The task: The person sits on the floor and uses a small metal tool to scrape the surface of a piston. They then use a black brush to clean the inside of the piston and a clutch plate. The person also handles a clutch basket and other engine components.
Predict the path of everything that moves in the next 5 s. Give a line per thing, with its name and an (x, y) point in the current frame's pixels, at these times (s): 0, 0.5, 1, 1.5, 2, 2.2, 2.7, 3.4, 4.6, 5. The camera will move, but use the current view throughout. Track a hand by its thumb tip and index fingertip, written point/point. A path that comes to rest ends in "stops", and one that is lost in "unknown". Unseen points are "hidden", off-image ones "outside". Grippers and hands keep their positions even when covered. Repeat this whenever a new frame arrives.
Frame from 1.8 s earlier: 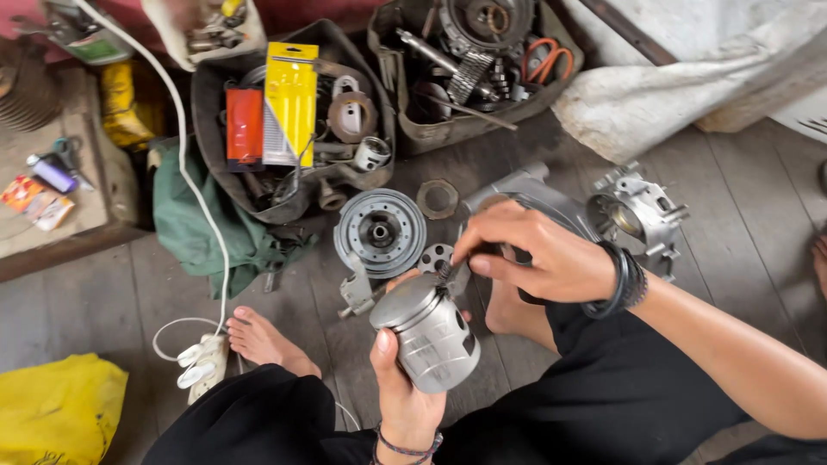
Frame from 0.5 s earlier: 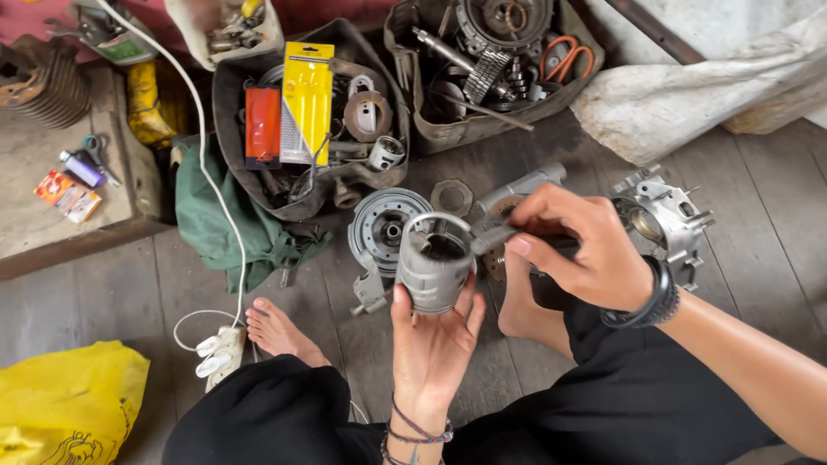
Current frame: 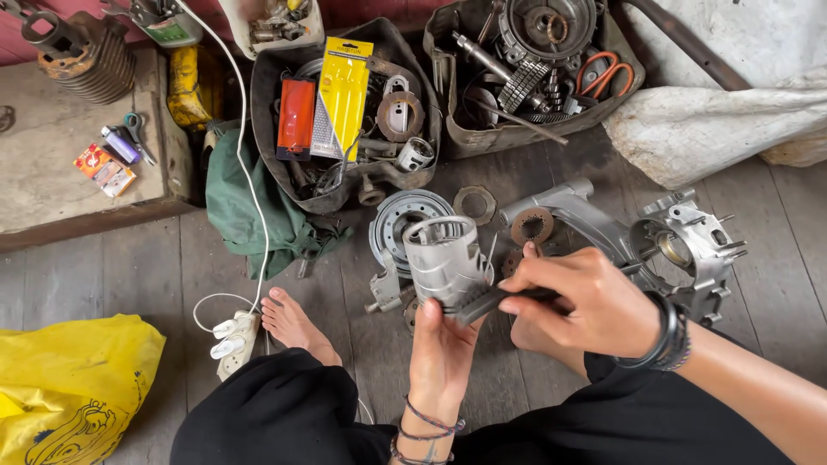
silver metal piston: (447, 264) (458, 278) (459, 278) (460, 279) (451, 274) (450, 278) (439, 277) (441, 279) (427, 281) (432, 286)
black wire brush: (510, 296) (530, 292) (530, 304) (549, 293) (529, 306) (543, 272) (533, 280) (538, 272) (506, 297) (508, 304)
left hand: (431, 301)/(456, 266) (467, 325)/(459, 288) (469, 323)/(447, 305) (478, 321)/(442, 289) (461, 318)/(433, 291) (466, 327)/(437, 295) (456, 321)/(428, 301) (461, 318)/(421, 288) (453, 323)/(405, 296) (461, 322)/(398, 292)
right hand: (507, 305)/(509, 288) (522, 304)/(528, 294) (523, 315)/(529, 308) (538, 295)/(543, 292) (519, 313)/(524, 304) (533, 275)/(536, 271) (519, 283)/(528, 279) (525, 276)/(531, 273) (490, 307)/(499, 298) (498, 312)/(499, 300)

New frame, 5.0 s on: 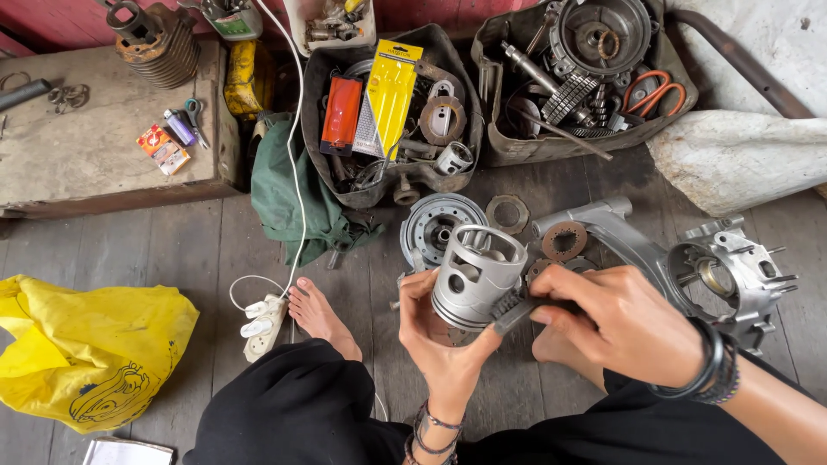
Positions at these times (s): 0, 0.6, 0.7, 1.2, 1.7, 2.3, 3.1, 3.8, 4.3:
silver metal piston: (477, 278) (459, 283) (462, 283) (460, 276) (457, 279) (463, 273) (494, 268) (500, 271) (493, 271)
black wire brush: (549, 304) (528, 319) (553, 289) (527, 310) (544, 270) (539, 277) (563, 283) (571, 278) (587, 261)
left hand: (504, 315)/(443, 281) (494, 325)/(417, 291) (494, 313)/(421, 290) (480, 311)/(421, 283) (486, 306)/(420, 290) (486, 301)/(428, 277) (491, 302)/(476, 272) (503, 300)/(483, 277) (502, 308)/(475, 281)
right hand: (539, 311)/(541, 299) (518, 328)/(521, 315) (541, 296)/(542, 284) (510, 316)/(516, 305) (531, 273)/(535, 268) (524, 284)/(528, 274) (523, 288)/(536, 281) (538, 284)/(556, 275) (555, 264)/(571, 256)

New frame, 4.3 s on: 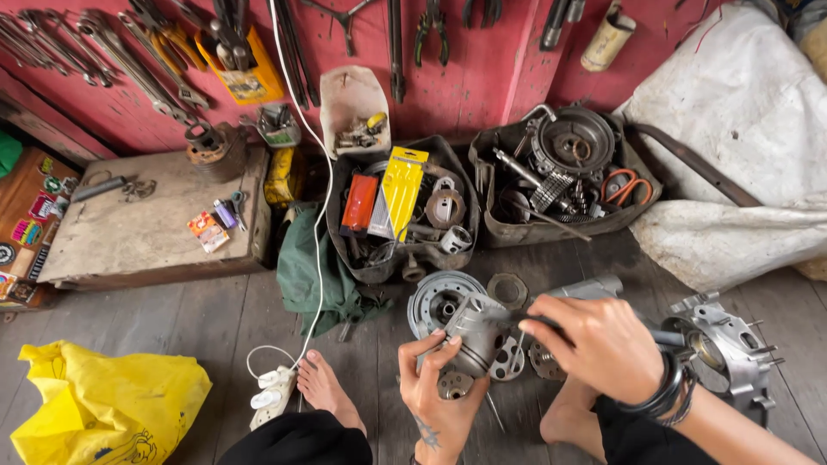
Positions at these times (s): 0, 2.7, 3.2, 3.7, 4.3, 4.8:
silver metal piston: (476, 333) (524, 389) (526, 372) (479, 350) (471, 368) (467, 380)
black wire brush: (549, 323) hidden hidden (596, 350) (528, 368) (534, 352)
left hand: (486, 367)/(460, 340) (530, 414)/(508, 327) (532, 403)/(530, 336) (451, 380)/(471, 337) (445, 398)/(472, 344) (462, 430)/(465, 358)

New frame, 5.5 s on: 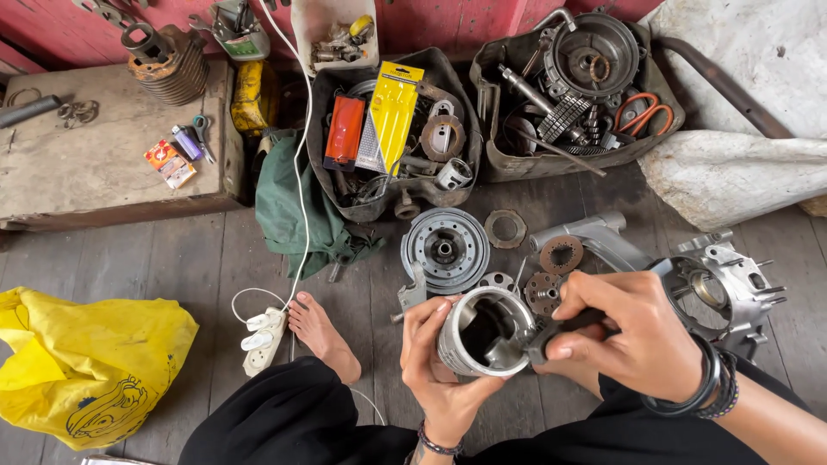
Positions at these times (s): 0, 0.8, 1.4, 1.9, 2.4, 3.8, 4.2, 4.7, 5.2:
silver metal piston: (486, 333) (509, 352) (487, 318) (471, 325) (493, 337) (436, 287) (442, 298) (446, 307) (449, 317)
black wire brush: (581, 320) (580, 292) (575, 314) (560, 306) (579, 310) (534, 296) (523, 285) (624, 72) (607, 59)
left hand: (511, 365)/(451, 305) (522, 392)/(485, 315) (505, 351)/(454, 288) (477, 375)/(432, 298) (505, 389)/(454, 327) (455, 294)/(424, 271) (459, 324)/(453, 301) (458, 318)/(447, 296) (461, 315)/(445, 303)
right hand: (552, 350)/(568, 315) (543, 315)/(572, 294) (531, 340)/(576, 311) (550, 315)/(549, 304) (562, 326)/(554, 312) (546, 306)/(544, 296) (534, 292)/(542, 283) (603, 87)/(603, 90) (604, 69)/(593, 62)

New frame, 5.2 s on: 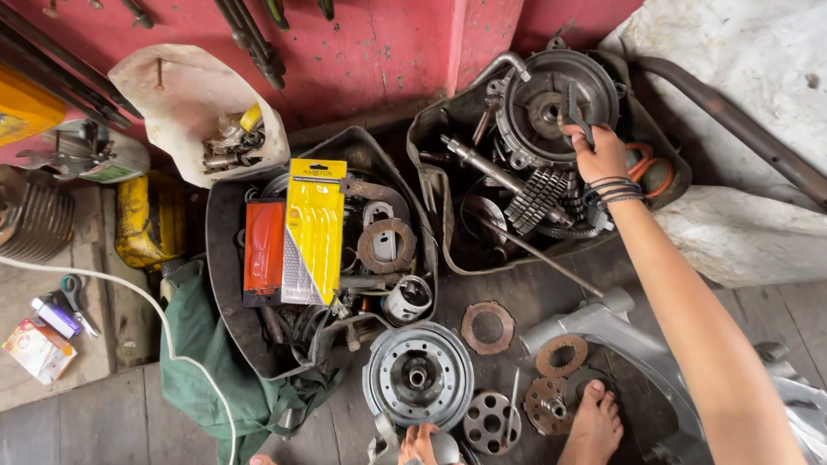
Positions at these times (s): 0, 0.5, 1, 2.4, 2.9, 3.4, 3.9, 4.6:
silver metal piston: (443, 450) (446, 446) (460, 444) hidden hidden hidden hidden hidden
black wire brush: (583, 125) (565, 133) (584, 126) outside outside outside outside outside
small rusty clutch plate ring: (569, 119) (569, 119) (556, 133) outside outside outside outside outside
left hand: (457, 447)/(437, 427) (461, 449)/(439, 430) (461, 434)/(444, 416) outside outside outside outside outside
right hand: (580, 138)/(565, 128) (561, 145)/(563, 144) (561, 136)/(560, 130) outside outside outside outside unknown

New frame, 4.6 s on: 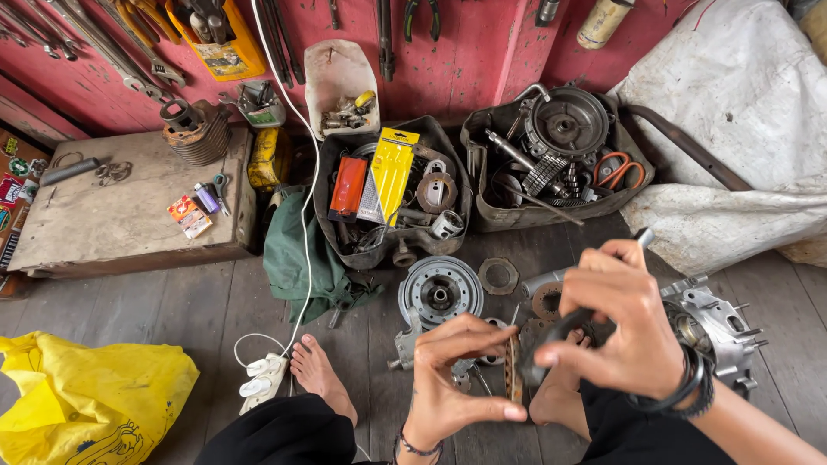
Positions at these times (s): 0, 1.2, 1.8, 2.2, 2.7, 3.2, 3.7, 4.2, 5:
black wire brush: (569, 324) (572, 319) (577, 310) (575, 312) (569, 301) (556, 327) (556, 334) (574, 368) (552, 321)
small rusty clutch plate ring: (513, 369) (522, 350) (528, 345) (529, 343) (495, 331) (470, 330) (468, 335) (507, 325) (498, 349)
left hand: (525, 414)/(513, 328) (532, 396)/(522, 320) (541, 385)/(525, 313) (543, 380)/(523, 309) (512, 365)/(486, 299) (488, 362)/(449, 308) (490, 369)/(452, 308) (514, 348)/(520, 292) (489, 357)/(493, 334)
right hand: (538, 359)/(582, 328) (542, 357)/(583, 335) (543, 342)/(587, 324) (541, 342)/(588, 323) (538, 299)/(565, 311) (536, 330)/(556, 333) (536, 340)/(558, 341) (533, 369)/(533, 366) (522, 351)/(523, 353)

